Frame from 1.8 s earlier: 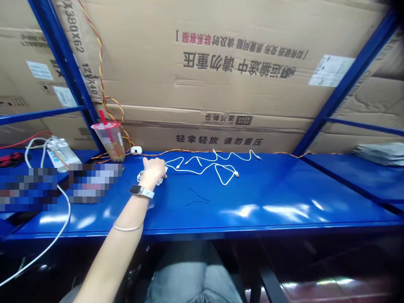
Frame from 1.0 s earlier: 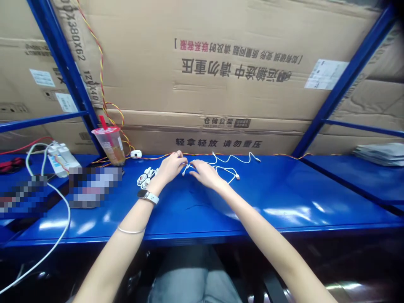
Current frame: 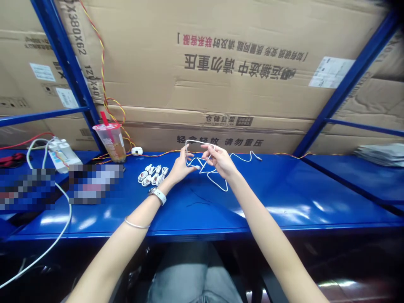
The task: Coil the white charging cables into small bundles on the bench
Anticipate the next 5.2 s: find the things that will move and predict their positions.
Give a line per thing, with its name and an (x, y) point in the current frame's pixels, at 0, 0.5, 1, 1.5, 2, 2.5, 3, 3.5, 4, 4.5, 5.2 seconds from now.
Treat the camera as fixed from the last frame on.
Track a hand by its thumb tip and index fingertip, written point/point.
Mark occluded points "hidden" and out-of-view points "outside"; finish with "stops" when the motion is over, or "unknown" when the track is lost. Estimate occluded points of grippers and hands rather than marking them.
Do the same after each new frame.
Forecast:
white charging cable: (203, 164) (196, 163) (191, 167) (199, 163) (198, 161) (196, 167) (190, 161) (187, 162) (181, 161) (187, 164) (192, 164)
left hand: (200, 168)/(190, 145) (186, 146)/(188, 154) (181, 144)/(186, 148) (185, 148)/(186, 153) (205, 164)/(205, 163) (200, 158)/(204, 161) (195, 154)/(196, 156) (193, 151)/(195, 158) (179, 140)/(179, 148) (197, 164)/(198, 162) (198, 166)/(192, 166)
right hand: (208, 146)/(202, 146) (194, 157)/(190, 168) (190, 177)/(194, 180) (207, 163)/(206, 165) (202, 158)/(200, 164) (203, 157)/(205, 157) (201, 156)/(202, 154) (192, 164)/(194, 162) (200, 176)/(199, 177) (199, 165)/(198, 167) (204, 167)/(206, 171)

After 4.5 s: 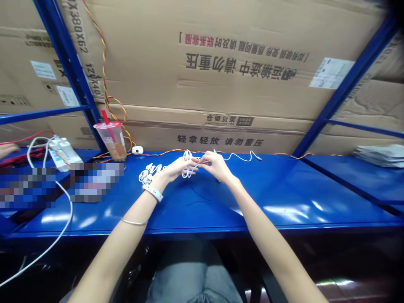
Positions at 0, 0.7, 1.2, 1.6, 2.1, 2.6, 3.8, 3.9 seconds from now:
white charging cable: (188, 163) (193, 163) (190, 161) (180, 157) (173, 155) (186, 155) (189, 159) (186, 159)
left hand: (198, 163)/(199, 161) (199, 165)/(193, 165) (200, 158)/(199, 153) (181, 144)/(181, 144) (172, 139)/(174, 142) (192, 150)/(198, 148) (199, 156)/(197, 151) (195, 153)/(193, 148)
right hand: (199, 164)/(199, 166) (205, 166)/(207, 170) (197, 162)/(191, 156) (195, 162)/(195, 150) (183, 176)/(182, 168) (198, 153)/(193, 154) (200, 156)/(198, 152) (199, 161)/(194, 157)

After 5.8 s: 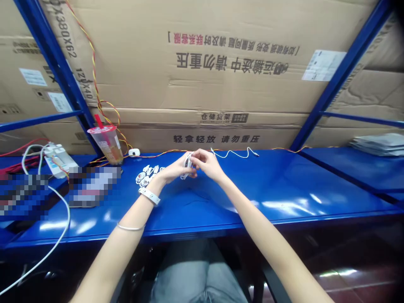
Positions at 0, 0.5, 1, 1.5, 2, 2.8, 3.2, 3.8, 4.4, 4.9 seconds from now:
white charging cable: (188, 166) (186, 170) (185, 172) (184, 166) (186, 163) (199, 155) (195, 156) (185, 161) (187, 155) (194, 151)
left hand: (199, 172)/(200, 158) (199, 167)/(198, 168) (199, 172)/(197, 162) (190, 156)/(191, 156) (182, 146)/(187, 148) (198, 162)/(196, 160) (187, 153)/(185, 152) (184, 155)/(183, 146) (176, 143)/(177, 144) (169, 142)/(170, 142)
right hand: (191, 159)/(192, 160) (192, 160)/(189, 158) (189, 165)/(187, 162) (196, 160)/(196, 158) (185, 167)/(188, 156) (196, 157)/(201, 154) (201, 160)/(201, 155) (192, 157)/(190, 151) (200, 154)/(201, 156) (222, 149)/(221, 149)

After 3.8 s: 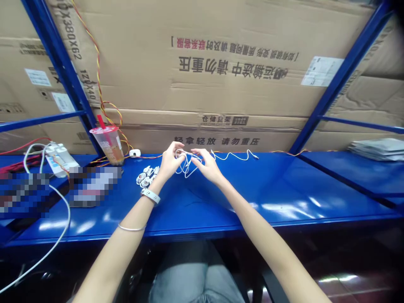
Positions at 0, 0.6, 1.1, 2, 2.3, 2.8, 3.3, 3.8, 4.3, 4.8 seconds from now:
white charging cable: (186, 162) (188, 157) (195, 153) (215, 159) (207, 165) (195, 160) (191, 167) (185, 168) (187, 170) (198, 165)
left hand: (185, 156)/(184, 148) (177, 144)/(178, 145) (171, 144)/(171, 143) (178, 146)/(178, 149) (178, 144)/(177, 150) (188, 153)/(182, 152) (189, 152)/(191, 163) (159, 141)/(165, 154) (182, 149)/(175, 154) (192, 156)/(192, 163)
right hand: (192, 158)/(191, 152) (201, 156)/(202, 158) (222, 151)/(222, 151) (249, 145)/(250, 145) (228, 152)/(229, 150) (200, 162)/(201, 165) (188, 166)/(187, 166) (191, 172)/(192, 171) (205, 168)/(204, 170) (198, 158)/(200, 160)

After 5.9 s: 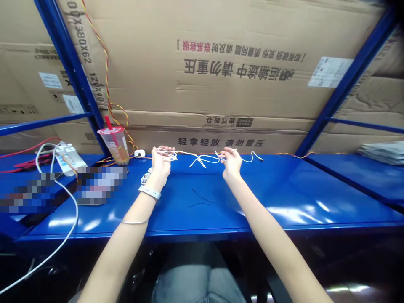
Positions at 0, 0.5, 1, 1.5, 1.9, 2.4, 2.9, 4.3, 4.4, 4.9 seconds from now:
white charging cable: (180, 155) (175, 155) (173, 155) (177, 161) (176, 155) (176, 158) (185, 160) (173, 157) stops
left hand: (154, 147)/(162, 148) (149, 141)/(156, 146) (154, 133)/(165, 143) (164, 135)/(172, 143) (154, 133)/(164, 138) (156, 135)/(163, 138) (182, 141)/(184, 147) (162, 136)/(170, 143) (159, 136)/(166, 143) (164, 133)/(165, 146)
right hand: (225, 151)/(226, 149) (232, 149)/(238, 146) (231, 155)/(231, 152) (189, 175)/(187, 180) (196, 181)/(195, 185) (207, 181)/(211, 184) (207, 157)/(210, 161) (199, 164)/(199, 170) (200, 164)/(200, 170) (184, 178)/(185, 176)

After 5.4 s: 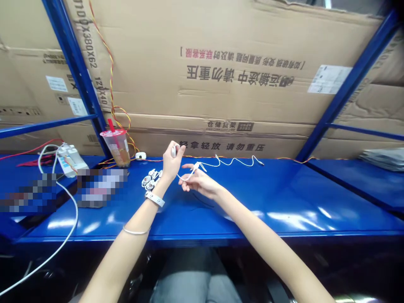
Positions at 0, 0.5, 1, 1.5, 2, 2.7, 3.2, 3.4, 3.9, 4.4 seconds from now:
white charging cable: (177, 162) (189, 165) (187, 165) (189, 164) (192, 169) (189, 174) (199, 163) (198, 166) (202, 167) (204, 165)
left hand: (186, 147)/(179, 154) (187, 148)/(194, 161) (197, 158)/(192, 159) (197, 156)/(196, 160) (199, 158)/(198, 164) (197, 158)/(200, 166) (205, 169)/(201, 176) (205, 173)/(202, 178) (208, 174)/(204, 180) (208, 173)/(207, 174)
right hand: (185, 181)/(182, 168) (199, 163)/(200, 159) (200, 161)/(198, 164) (199, 163)/(198, 166) (194, 167)/(198, 166) (195, 166)/(189, 161) (202, 163)/(201, 161) (202, 161)/(201, 166) (198, 163)/(201, 168) (204, 159)/(207, 164)

